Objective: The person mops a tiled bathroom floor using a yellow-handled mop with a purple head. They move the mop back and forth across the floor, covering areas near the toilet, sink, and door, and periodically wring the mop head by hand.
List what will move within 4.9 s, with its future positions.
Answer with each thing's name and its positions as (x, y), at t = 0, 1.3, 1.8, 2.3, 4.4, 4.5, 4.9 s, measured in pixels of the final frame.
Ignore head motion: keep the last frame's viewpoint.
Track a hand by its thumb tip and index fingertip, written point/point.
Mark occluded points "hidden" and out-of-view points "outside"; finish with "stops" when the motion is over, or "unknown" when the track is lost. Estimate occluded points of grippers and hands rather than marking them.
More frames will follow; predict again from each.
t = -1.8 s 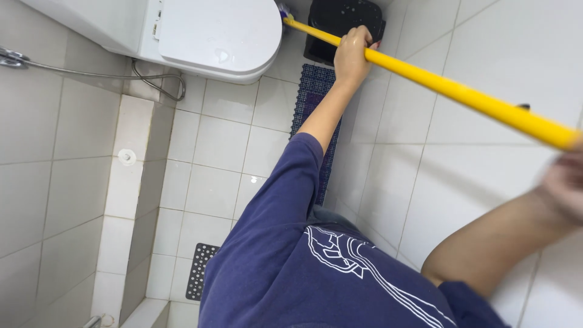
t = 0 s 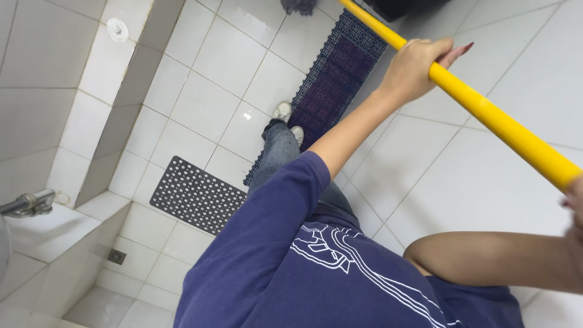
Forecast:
yellow-handled mop with purple head: (446, 80) (232, 190) (267, 107) (258, 113) (230, 178) (230, 177) (168, 204)
left hand: (460, 56)/(440, 67) (272, 176)/(273, 179) (346, 113)/(342, 103) (315, 85)/(310, 93) (252, 157)/(254, 163) (236, 169)/(240, 177) (186, 162)/(192, 168)

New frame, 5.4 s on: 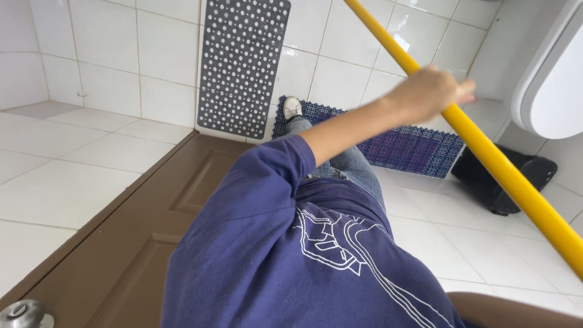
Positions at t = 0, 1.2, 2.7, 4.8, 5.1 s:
yellow-handled mop with purple head: (410, 67) (347, 61) (362, 77) (490, 137) (424, 124)
left hand: (472, 100)/(455, 98) (361, 45)/(352, 46) (420, 109)/(405, 106) (540, 174)/(517, 168) (455, 147)/(445, 144)
right hand: (554, 257)/(530, 242) (403, 152)/(409, 168) (533, 252)/(526, 252) outside outside

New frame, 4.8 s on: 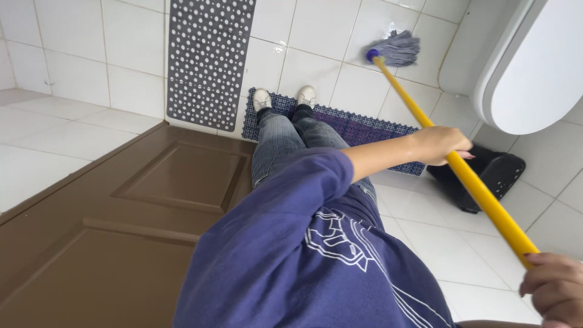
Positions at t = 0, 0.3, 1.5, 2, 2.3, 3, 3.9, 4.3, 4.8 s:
yellow-handled mop with purple head: (424, 122) (346, 104) (367, 100) (159, 73) (103, 82) (49, 123) (10, 85) (12, 94) outside
left hand: (473, 160)/(453, 155) (388, 131)/(380, 128) (406, 125)/(405, 123) (226, 73)/(229, 71) (156, 64)/(155, 72) (120, 87)/(127, 96) (85, 54)/(83, 54) (63, 79)/(59, 81) (24, 42)/(29, 42)
right hand: (553, 311)/(548, 309) (519, 269)/(514, 270) outside (233, 152)/(243, 157) (141, 152)/(156, 157) (53, 132)/(104, 136) (3, 90)/(15, 74) (29, 126)/(29, 114) outside

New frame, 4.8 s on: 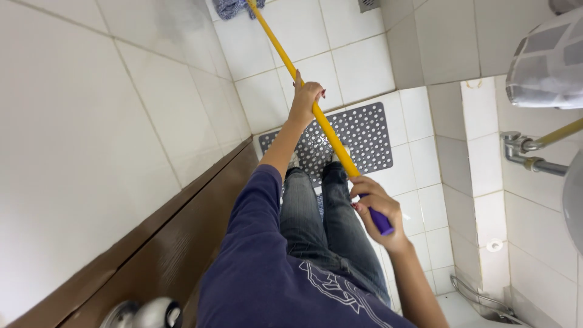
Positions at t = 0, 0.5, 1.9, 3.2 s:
yellow-handled mop with purple head: (299, 80) (366, 86) (292, 107) (336, 104)
left hand: (320, 91)/(323, 95) (380, 112)/(382, 111) (307, 125)/(297, 118) (361, 134)/(359, 136)
right hand: (351, 202)/(356, 209) (389, 226)/(392, 235) (359, 204)/(358, 183) (402, 266)/(399, 239)

